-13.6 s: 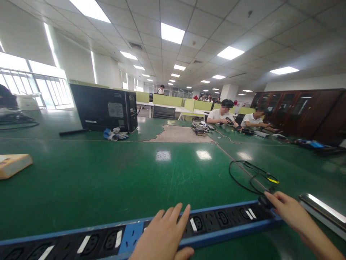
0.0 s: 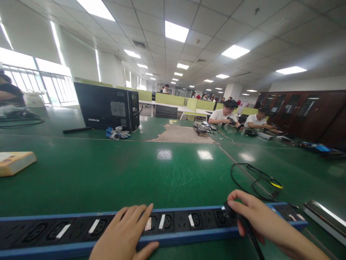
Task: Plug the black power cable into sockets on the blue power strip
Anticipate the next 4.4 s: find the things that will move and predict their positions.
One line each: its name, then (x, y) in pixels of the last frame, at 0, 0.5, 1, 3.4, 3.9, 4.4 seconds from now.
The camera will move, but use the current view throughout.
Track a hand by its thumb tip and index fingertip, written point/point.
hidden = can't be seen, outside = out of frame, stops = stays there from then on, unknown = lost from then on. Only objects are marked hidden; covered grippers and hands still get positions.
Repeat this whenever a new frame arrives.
black power cable: (232, 212) (210, 216) (190, 219) (187, 223) stops
right hand: (227, 199)/(229, 207) (206, 203)/(207, 210) (187, 205)/(188, 215) (184, 205)/(183, 213) stops

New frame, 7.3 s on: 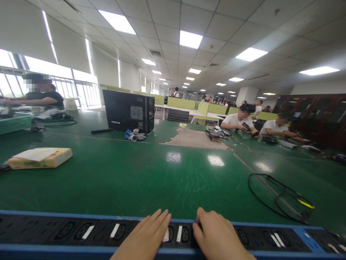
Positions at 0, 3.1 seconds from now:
left hand: outside/(175, 220) (106, 224)/(103, 222)
right hand: (201, 222)/(197, 223) outside

